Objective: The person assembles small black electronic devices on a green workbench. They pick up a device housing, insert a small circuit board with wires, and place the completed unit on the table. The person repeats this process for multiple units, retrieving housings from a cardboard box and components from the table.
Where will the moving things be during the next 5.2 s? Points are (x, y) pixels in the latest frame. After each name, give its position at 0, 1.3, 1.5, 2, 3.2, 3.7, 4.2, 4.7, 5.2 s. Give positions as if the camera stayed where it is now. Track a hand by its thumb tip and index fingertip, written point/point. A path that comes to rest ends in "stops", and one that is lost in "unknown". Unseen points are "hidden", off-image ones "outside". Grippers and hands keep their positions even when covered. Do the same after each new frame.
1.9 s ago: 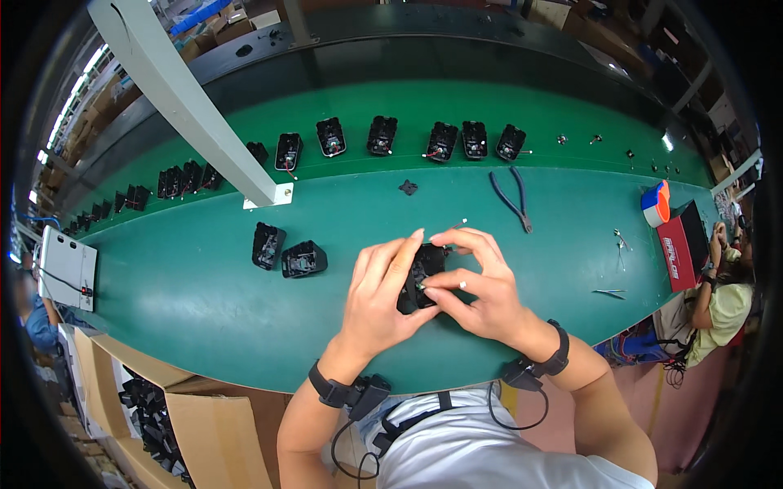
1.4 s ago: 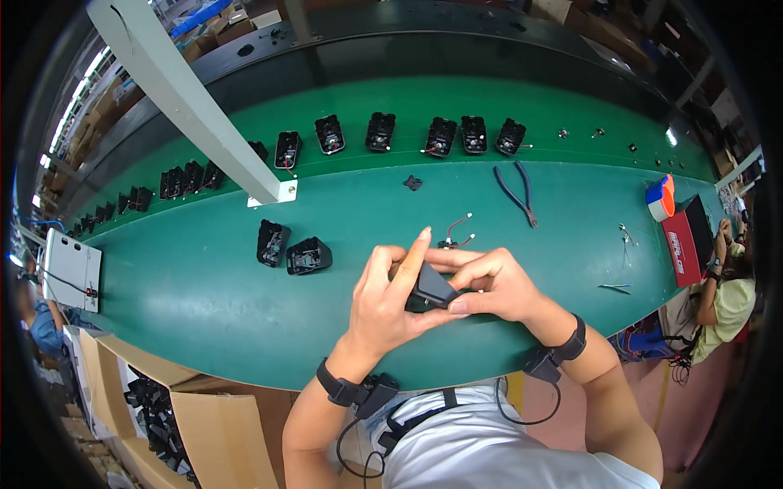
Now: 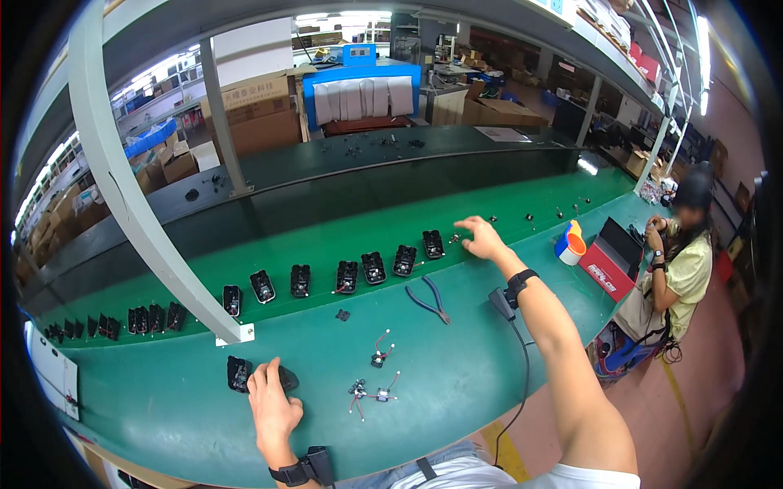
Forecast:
black housing with silver rim: (283, 379) (326, 369) (333, 373) (332, 371) (327, 381) (351, 374) (350, 375) (447, 232) (428, 242)
small circuit board with wires: (455, 238) (333, 375) (340, 376) (340, 378) hidden hidden hidden hidden hidden
small circuit board with wires: (493, 219) (493, 219) (493, 219) (493, 219) (493, 219) (493, 219) (493, 219) (477, 223) (467, 226)
left hand: (294, 400)/(273, 362) (354, 386)/(305, 336) (362, 388)/(312, 339) (359, 392)/(310, 336) (372, 408)/(320, 353) (366, 390)/(335, 358) (363, 385)/(334, 359) (236, 378)/(203, 360) (259, 387)/(227, 362)
right hand: (457, 241)/(455, 225) (343, 378)/(341, 370) (350, 379)/(348, 371) (354, 377)/(349, 371) (371, 408)/(343, 391) (369, 376)/(354, 385) (364, 369)/(359, 381) (445, 251)/(443, 239) (470, 235)/(463, 221)

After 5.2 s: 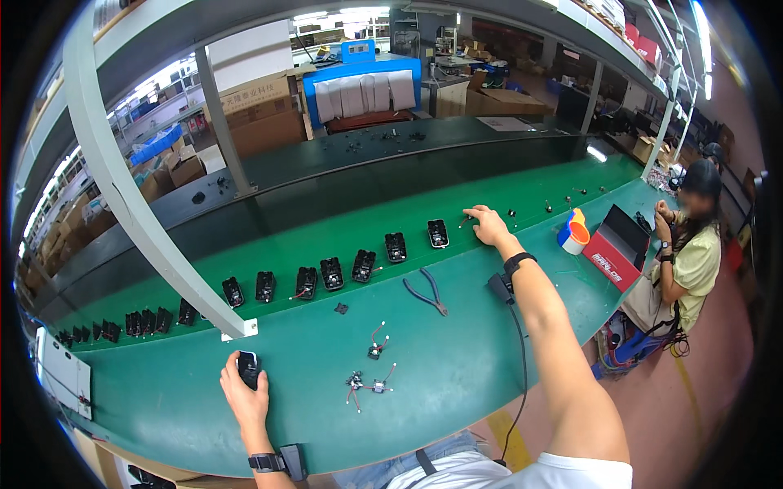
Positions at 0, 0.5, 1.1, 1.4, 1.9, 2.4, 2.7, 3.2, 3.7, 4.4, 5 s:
black plastic housing: (248, 368) (270, 368) (339, 338) (343, 346) (338, 342) (342, 342) (340, 340) (347, 342) (317, 328) (343, 333) (335, 331)
small circuit board with wires: (470, 218) (441, 234) (335, 344) (336, 343) (351, 353) (339, 333) (341, 335) (348, 336) (387, 309) hidden hidden
small circuit board with wires: (374, 351) (374, 351) (374, 351) (374, 351) (374, 351) (374, 351) (374, 351) (374, 351) (374, 351) (365, 343) (356, 330)
left hand: (266, 378)/(236, 354) (285, 388)/(256, 351) (353, 356)/(328, 311) (361, 362)/(332, 320) (360, 364)/(325, 318) (363, 360)/(330, 318) (363, 359)/(327, 317) (367, 362)/(329, 316) (337, 343)/(299, 310) (353, 343)/(337, 320) (355, 345)/(322, 317)
right hand: (474, 226)/(467, 213) (449, 228)/(442, 224) (365, 339)/(362, 331) (365, 338)/(355, 330) (377, 354)/(373, 345) (370, 331)/(364, 328) (371, 333)/(367, 331) (373, 336)/(367, 330) (400, 315)/(392, 308) (371, 337)/(370, 333) (372, 332)/(365, 327)

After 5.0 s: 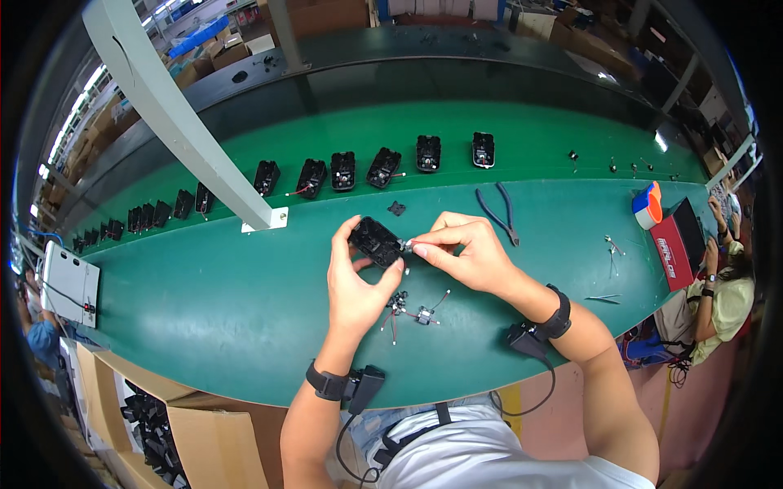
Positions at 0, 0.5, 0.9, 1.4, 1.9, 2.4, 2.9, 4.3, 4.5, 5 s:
black plastic housing: (377, 242) (399, 254) (412, 250) (413, 252) (395, 262) (391, 257) (377, 258) (464, 148) stops
small circuit board with wires: (407, 247) (399, 261) (393, 264) (399, 269) (405, 275) (402, 274) hidden hidden hidden hidden
small circuit board with wires: hidden hidden hidden hidden (554, 150) (554, 150) (554, 150) hidden (547, 159) (491, 180)
left hand: (396, 262)/(362, 219) (405, 280)/(382, 225) (405, 281)/(373, 226) (403, 284)/(371, 230) (416, 298)/(389, 232) (412, 292)/(384, 225) (412, 288)/(373, 221) (157, 408)/(143, 399) (164, 415)/(149, 404) (148, 419)/(129, 402)
right hand: (422, 251)/(414, 242) (411, 263)/(408, 252) (401, 264)/(412, 254) (409, 258)/(410, 248) (415, 278)/(413, 268) (412, 277)/(415, 267) (423, 289)/(404, 273) (521, 153)/(520, 134) (546, 162)/(540, 153) (497, 186)/(485, 171)

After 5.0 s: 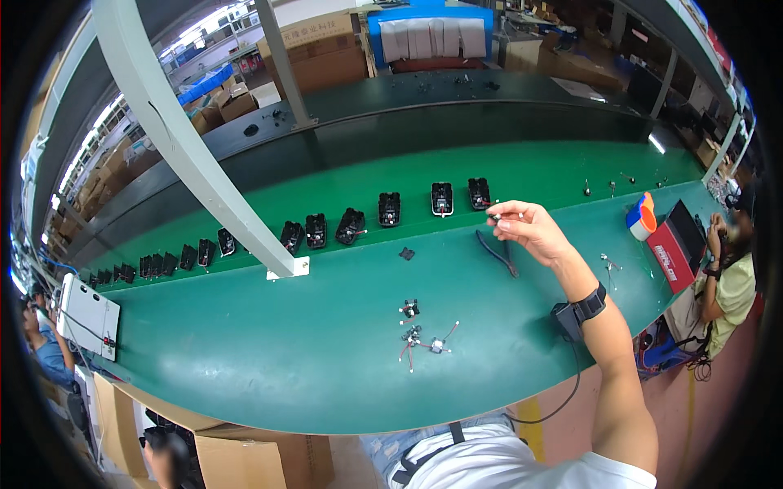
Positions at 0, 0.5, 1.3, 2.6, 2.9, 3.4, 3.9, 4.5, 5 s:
black plastic housing: (161, 440) (293, 326) (405, 276) (424, 298) (431, 292) (436, 294) (433, 308) (513, 183) (507, 191)
black plastic housing: (176, 455) (308, 347) (345, 325) stops
small circuit board with wires: (495, 219) (415, 308) (433, 295) (433, 307) hidden hidden hidden hidden hidden
left hand: (169, 452)/(149, 435) (287, 350)/(277, 325) (428, 307)/(402, 287) (420, 309)/(424, 274) (420, 293)/(416, 265) (419, 286)/(422, 272) (427, 301)/(422, 276) (188, 361)/(190, 350) (185, 463)/(181, 461)
right hand: (501, 224)/(490, 211) (427, 304)/(422, 295) (440, 302)/(435, 294) (450, 329)/(438, 313) (456, 322)/(446, 307) (457, 299)/(456, 299) (460, 315)/(441, 316) (514, 205)/(512, 191) (505, 212)/(504, 193)

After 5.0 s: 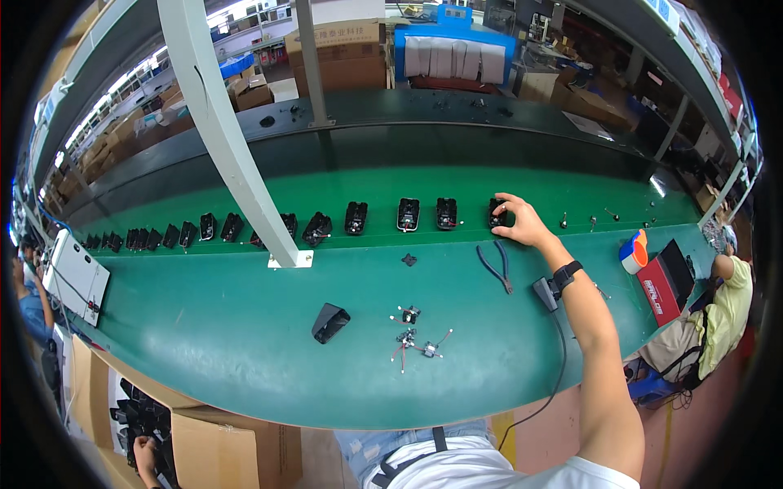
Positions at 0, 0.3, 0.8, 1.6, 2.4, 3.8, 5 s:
black plastic housing: hidden hidden hidden hidden hidden (219, 326) (390, 296)
black housing with silver rim: hidden hidden hidden hidden hidden (211, 299) (294, 298)
small circuit board with wires: (563, 224) (563, 224) (561, 223) (566, 212) (561, 213) (558, 220) (537, 217)
left hand: (149, 437)/(145, 435) (169, 451)/(147, 435) (165, 439)/(148, 426) (172, 433)/(150, 411) (169, 414)/(152, 402) (211, 348)/(198, 317) (403, 318)/(395, 279)
right hand: (496, 233)/(497, 215) (513, 231)/(518, 206) (556, 228)/(566, 214) (568, 215)/(572, 206) (567, 215)/(570, 206) (565, 219)/(565, 210) (523, 226)/(531, 225)

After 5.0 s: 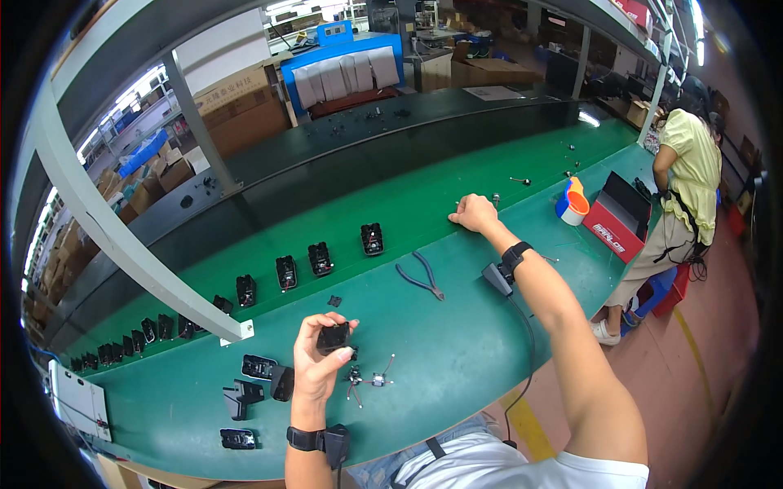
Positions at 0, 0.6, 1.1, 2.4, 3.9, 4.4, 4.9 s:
black plastic housing: (283, 383) (283, 383) (283, 383) (283, 383) hidden (293, 372) (308, 347)
black plastic housing: (333, 337) (345, 355) (347, 358) (356, 350) (406, 224) (398, 227) (398, 227)
small circuit board with wires: (460, 208) (359, 323) (345, 370) hidden hidden hidden hidden
small circuit board with wires: (495, 198) (495, 198) (495, 198) (495, 198) (495, 198) (483, 208) (378, 260)
left hand: (350, 354)/(333, 320) (379, 381)/(333, 322) (391, 379)/(320, 332) (381, 359)/(336, 327) (291, 338)/(283, 332) (306, 384)/(283, 361) (310, 348)/(299, 336)
right hand: (454, 218)/(463, 214) (375, 321)/(362, 319) (357, 365)/(349, 361) (354, 344)/(346, 337) (408, 238)/(406, 225) (487, 209)/(477, 205) (397, 253)/(397, 251)

